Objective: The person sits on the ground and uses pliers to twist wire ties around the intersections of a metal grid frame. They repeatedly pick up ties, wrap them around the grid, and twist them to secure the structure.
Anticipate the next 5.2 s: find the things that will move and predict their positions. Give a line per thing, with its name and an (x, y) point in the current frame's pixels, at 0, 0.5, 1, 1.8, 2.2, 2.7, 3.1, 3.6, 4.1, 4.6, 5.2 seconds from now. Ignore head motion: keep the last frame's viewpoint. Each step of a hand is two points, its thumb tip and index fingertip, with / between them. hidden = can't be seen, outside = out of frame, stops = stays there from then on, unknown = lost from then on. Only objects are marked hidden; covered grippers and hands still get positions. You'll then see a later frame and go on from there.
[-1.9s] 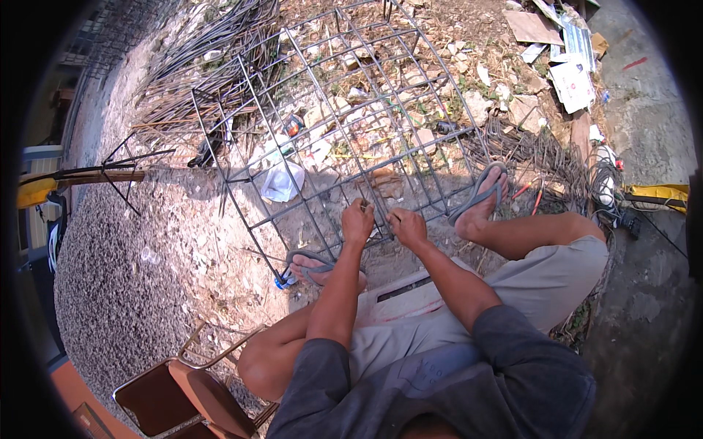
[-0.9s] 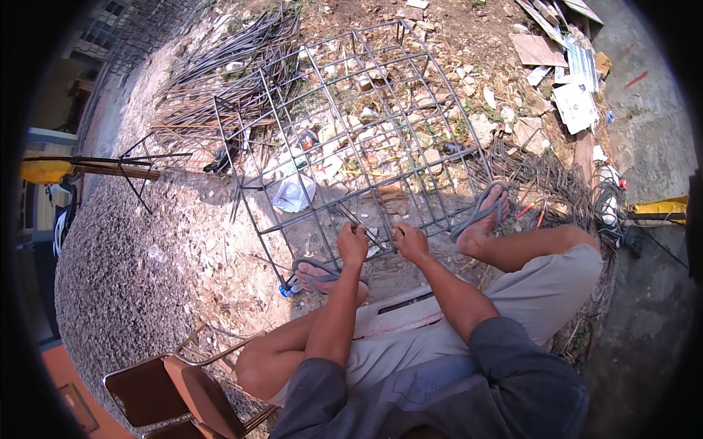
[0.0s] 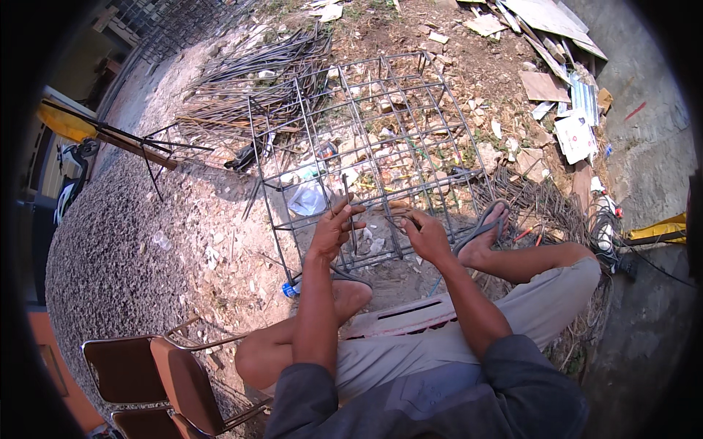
thin wire tie: (349, 211) (354, 218) (370, 241) (369, 221) (370, 208) (371, 211) (380, 215) (393, 226) (394, 225) (394, 224) (388, 204)
left hand: (348, 206)/(352, 197) (352, 230)/(349, 218) (367, 233)/(362, 234) (367, 216)/(364, 211) (368, 203)/(367, 201) (369, 210)/(368, 208) (383, 214)/(377, 217) (395, 222)/(394, 224) (398, 222)/(397, 224) (398, 220)/(396, 223) (390, 205)/(382, 199)
right hand: (404, 222)/(405, 214) (416, 208)/(418, 208) (402, 207)/(412, 213) (399, 198)/(397, 197) (409, 211)/(409, 211) (398, 206)/(398, 207) (398, 201)/(396, 200) (398, 200)/(396, 198) (400, 200)/(398, 195) (409, 198)/(409, 189) (393, 207)/(389, 207)

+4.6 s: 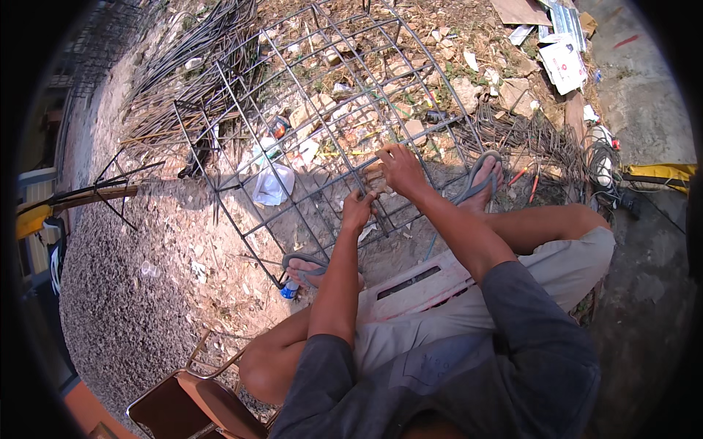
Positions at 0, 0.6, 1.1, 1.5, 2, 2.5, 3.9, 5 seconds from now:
thin wire tie: (371, 195) (358, 184) (589, 106) (474, 185) (416, 220) (407, 214) stops
left hand: (375, 191)/(374, 193) (361, 183)/(350, 175) (424, 227)/(424, 189) (401, 198)/(395, 187) (400, 221)/(401, 217) (403, 223)/(405, 220) stops
right hand: (382, 165)/(380, 155) (364, 190)/(360, 188) (624, 47)/(604, 27) unknown

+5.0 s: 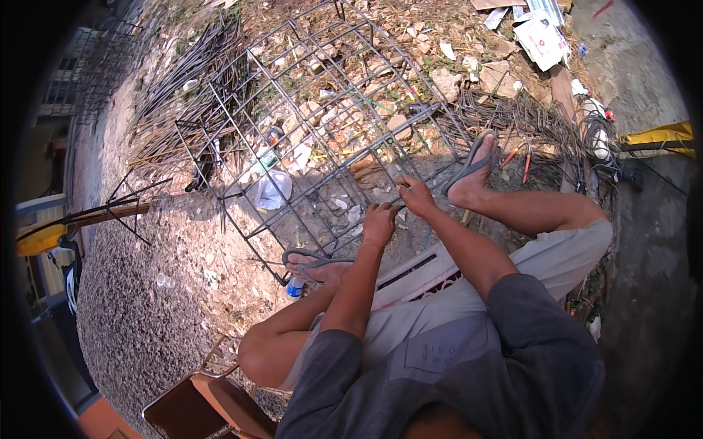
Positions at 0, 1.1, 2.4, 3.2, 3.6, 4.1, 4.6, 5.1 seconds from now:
left hand: (394, 213)/(398, 210) (394, 210)/(394, 209) (394, 213)/(396, 208) (393, 213)/(388, 203) (393, 212)/(389, 202) (393, 215)/(386, 198) (392, 211)/(394, 206) (391, 210)/(395, 207)
right hand: (400, 185)/(401, 183) (400, 208)/(396, 208) (392, 195)/(394, 205) (393, 197)/(392, 201) (395, 196)/(393, 200) (394, 197)/(394, 201) (395, 208)/(396, 211) (396, 208)/(398, 214)

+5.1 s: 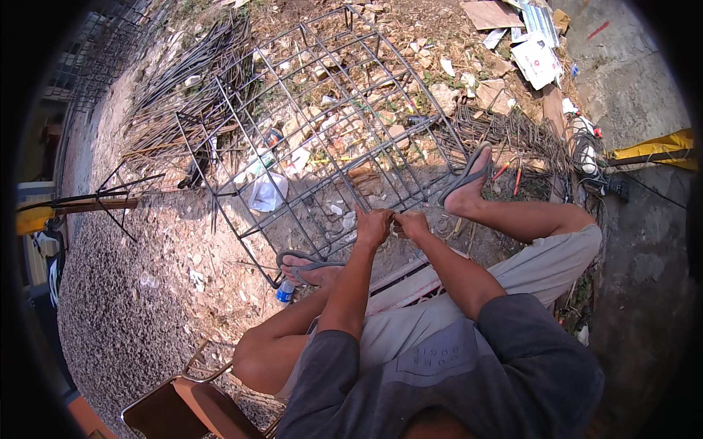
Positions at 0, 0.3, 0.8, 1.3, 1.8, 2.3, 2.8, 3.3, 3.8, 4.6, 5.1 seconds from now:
right hand: (393, 215)/(394, 221) (395, 213)/(395, 220) (395, 213)/(395, 223) (391, 215)/(393, 224) (393, 217)/(396, 226) (396, 218)/(395, 220) (396, 218)/(395, 222) (398, 218)/(397, 220) (395, 219)/(397, 219) (502, 171)/(507, 177) (505, 174)/(509, 181)

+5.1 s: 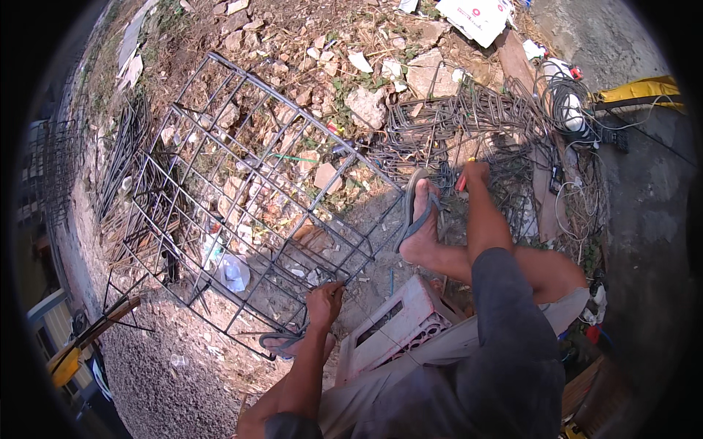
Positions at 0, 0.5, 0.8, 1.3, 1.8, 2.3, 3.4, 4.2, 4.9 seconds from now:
orange-handled pliers: (466, 173) (457, 159) (462, 153) (502, 188) (482, 315) (377, 303) (371, 302) (377, 321) (376, 319)
thin wire tie: (344, 286) (341, 291) (342, 291) (344, 271) stops
left hand: (341, 288)/(341, 284) (342, 289)/(341, 282) (343, 289)/(343, 284) (341, 275)/(344, 271) (342, 271)/(347, 267) (343, 271)/(346, 267) (346, 271)/(349, 267) (344, 272)/(348, 266) (342, 277)/(348, 266)
right hand: (467, 163)/(476, 167) (452, 168)/(459, 172) (461, 158)/(466, 164) (483, 179)/(490, 165) (458, 217)/(442, 178) (397, 291)/(399, 281) (388, 289)/(391, 280) (381, 309)/(391, 303) (379, 301)/(390, 303)

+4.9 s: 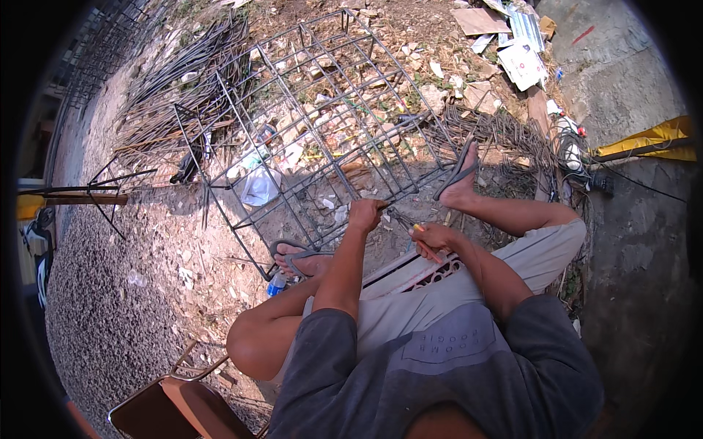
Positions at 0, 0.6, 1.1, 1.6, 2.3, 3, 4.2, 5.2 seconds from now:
left hand: (377, 211)/(385, 203) (377, 212)/(382, 203) (377, 212)/(382, 203) (376, 209)/(383, 203) (373, 213)/(363, 188) (377, 213)/(376, 205) (369, 200)/(354, 191) (366, 196)/(366, 199)
right hand: (410, 234)/(416, 243) (428, 232)/(434, 217) (411, 244)/(414, 253) (409, 254)/(416, 243) (415, 259)/(420, 239) (411, 246)/(415, 238) (408, 249)/(423, 254) (414, 242)/(420, 248)

